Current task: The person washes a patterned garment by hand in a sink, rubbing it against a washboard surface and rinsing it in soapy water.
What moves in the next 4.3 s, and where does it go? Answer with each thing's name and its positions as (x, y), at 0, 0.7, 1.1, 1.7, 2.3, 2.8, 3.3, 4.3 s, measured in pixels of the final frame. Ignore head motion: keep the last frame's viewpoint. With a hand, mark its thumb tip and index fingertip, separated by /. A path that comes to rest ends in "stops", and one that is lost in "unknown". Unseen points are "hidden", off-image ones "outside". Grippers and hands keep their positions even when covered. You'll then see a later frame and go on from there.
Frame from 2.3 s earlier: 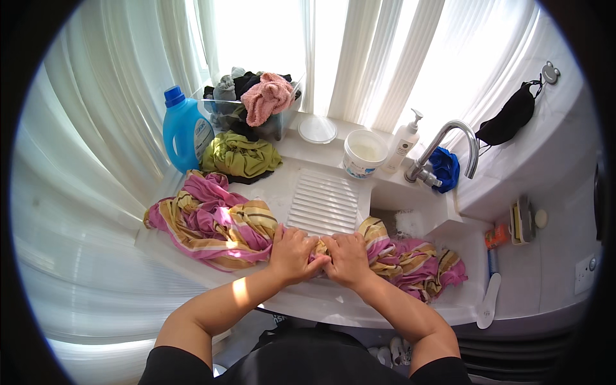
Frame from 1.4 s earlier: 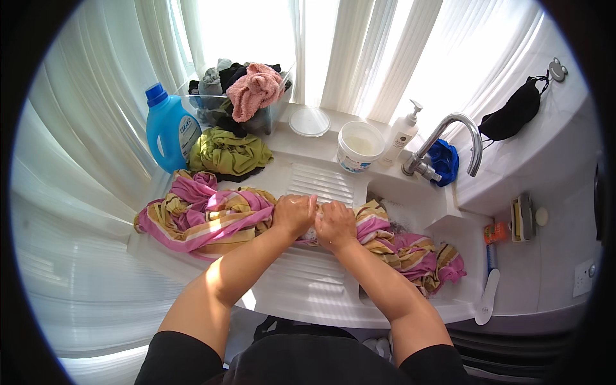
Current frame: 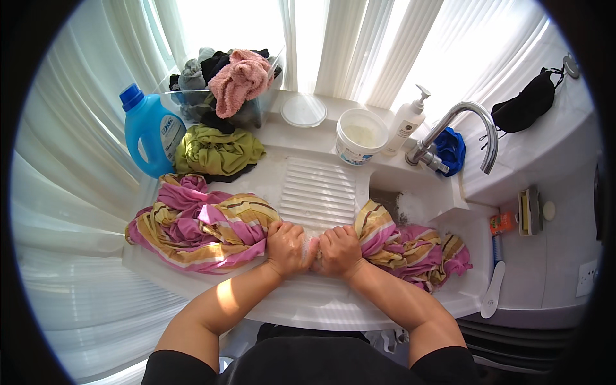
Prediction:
pink and yellow striped cloth: (300, 246) (324, 237) (334, 231) (309, 239) (310, 260) (310, 248) (305, 240) (308, 221)
left hand: (315, 241)/(304, 241) (305, 272)/(316, 229) (301, 238)/(296, 217) (221, 220)/(200, 202) (302, 289)/(291, 265) (312, 262)/(299, 245) (316, 243)/(301, 224) (313, 188)/(294, 165)
right hand: (314, 252)/(323, 245) (376, 248)/(390, 215) (384, 247)/(398, 238) (311, 243)/(326, 204) (310, 297)/(324, 260) (319, 275)/(327, 250) (312, 248)/(315, 229) (322, 193)/(336, 175)

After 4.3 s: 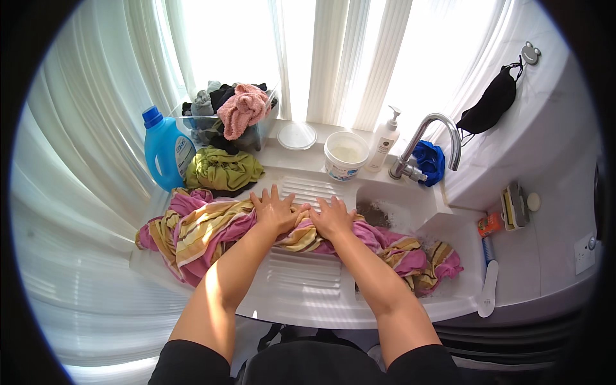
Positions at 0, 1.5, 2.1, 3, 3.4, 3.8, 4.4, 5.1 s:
pink and yellow striped cloth: (300, 234) (298, 264) (299, 258) (294, 231) (291, 235) (300, 272) (301, 267) (299, 231)
left hand: (304, 204)/(287, 185) (303, 273)/(290, 257) (309, 270)/(298, 266) (304, 221)/(283, 214) (290, 213)/(278, 215) (308, 301)/(292, 286) (308, 295)/(303, 264) (303, 235)/(294, 207)
right hand: (313, 209)/(325, 193) (299, 280)/(307, 252) (304, 268)/(314, 269) (304, 230)/(317, 229) (297, 230)/(313, 221) (308, 301)/(313, 280) (306, 297)/(312, 264) (308, 222)/(316, 213)

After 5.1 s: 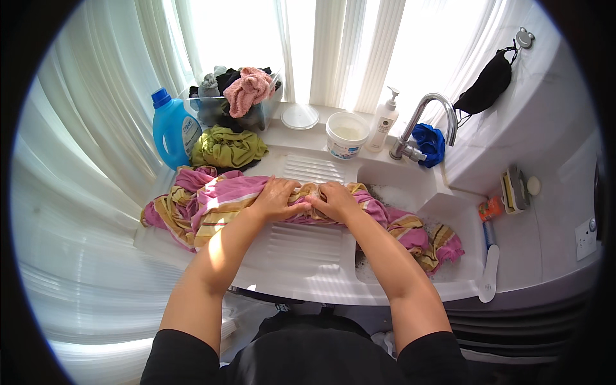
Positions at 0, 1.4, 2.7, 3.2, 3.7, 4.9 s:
pink and yellow striped cloth: (302, 206) (336, 217) (312, 199) (300, 204) (301, 232) (301, 235)
left hand: (306, 209)/(298, 182) (293, 222)/(295, 214) (271, 213)/(281, 180) (274, 234)/(281, 210) (311, 253)/(306, 221) (309, 261)/(304, 248)
right hand: (312, 197)/(319, 190) (424, 204)/(422, 210) (377, 204)/(384, 195) (327, 228)/(332, 201) (312, 264)/(319, 223) (309, 263)/(319, 246)

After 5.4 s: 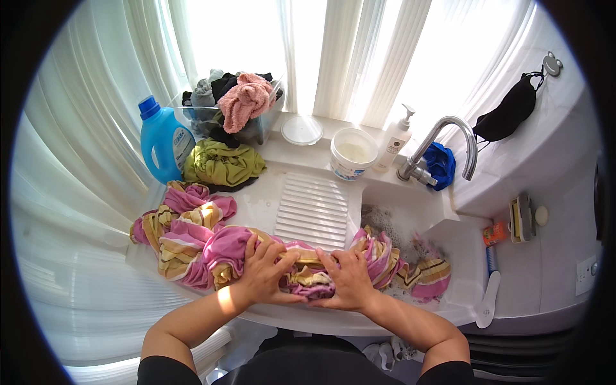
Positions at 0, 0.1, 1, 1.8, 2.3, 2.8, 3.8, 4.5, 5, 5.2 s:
pink and yellow striped cloth: (300, 266) (300, 277) (298, 238) (295, 275) (292, 257) (292, 215) (295, 247) (301, 224) (294, 241) (298, 228)
left hand: (304, 297)/(297, 257) (303, 299)/(296, 271) (309, 206)/(291, 191) (311, 306)/(303, 281) (301, 266)/(282, 235) (304, 198)/(290, 193) (310, 233)/(303, 234) (313, 184)/(304, 186) (311, 227)/(300, 225) (317, 200)/(306, 189)
right hand: (312, 296)/(320, 254) (309, 296)/(319, 258) (308, 217)/(322, 194) (310, 312)/(313, 288) (302, 283)/(306, 240) (300, 211)/(314, 198) (308, 249)/(322, 233) (315, 202)/(326, 196) (317, 223)/(322, 216) (322, 203)/(331, 190)

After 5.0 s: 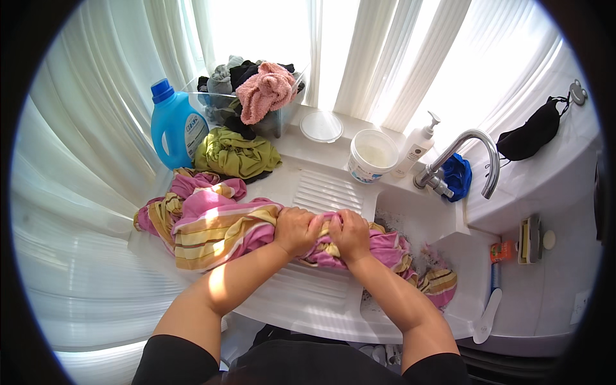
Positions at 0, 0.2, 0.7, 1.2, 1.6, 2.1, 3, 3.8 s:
pink and yellow striped cloth: (306, 239) (311, 226) (308, 221) (305, 239) (303, 252) (317, 218) (357, 234) (346, 231)
left hand: (324, 227)/(313, 224) (333, 200)/(323, 188) (330, 194)/(323, 198) (329, 234)/(317, 232) (322, 284)/(312, 242) (321, 199)/(315, 189) (337, 205)/(329, 207) (378, 230)/(376, 219)
right hand: (331, 223)/(336, 217) (338, 203)/(347, 191) (341, 196)/(342, 199) (316, 251)/(327, 232) (315, 290)/(328, 258) (326, 217)/(341, 197) (454, 259)/(452, 252) (385, 243)/(395, 226)

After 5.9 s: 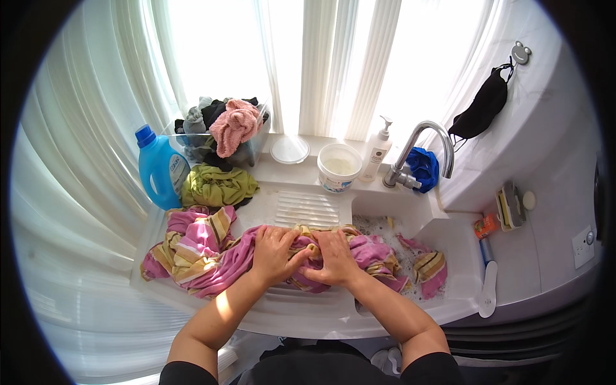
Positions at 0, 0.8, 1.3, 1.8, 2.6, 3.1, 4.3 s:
pink and yellow striped cloth: (294, 256) (293, 247) (292, 267) (286, 284) (293, 246) (297, 267) (296, 262)
left hand: (308, 250)/(299, 233) (307, 235)/(294, 232) (301, 262)/(297, 252) (308, 289)/(303, 277) (296, 216)/(288, 218) (308, 246)/(301, 249) (289, 249)/(284, 245)
right hand: (303, 264)/(310, 234) (298, 256)/(307, 239) (308, 255)/(315, 252) (312, 288)/(317, 265) (301, 240)/(311, 229) (311, 252)/(317, 240) (310, 240)/(315, 238)

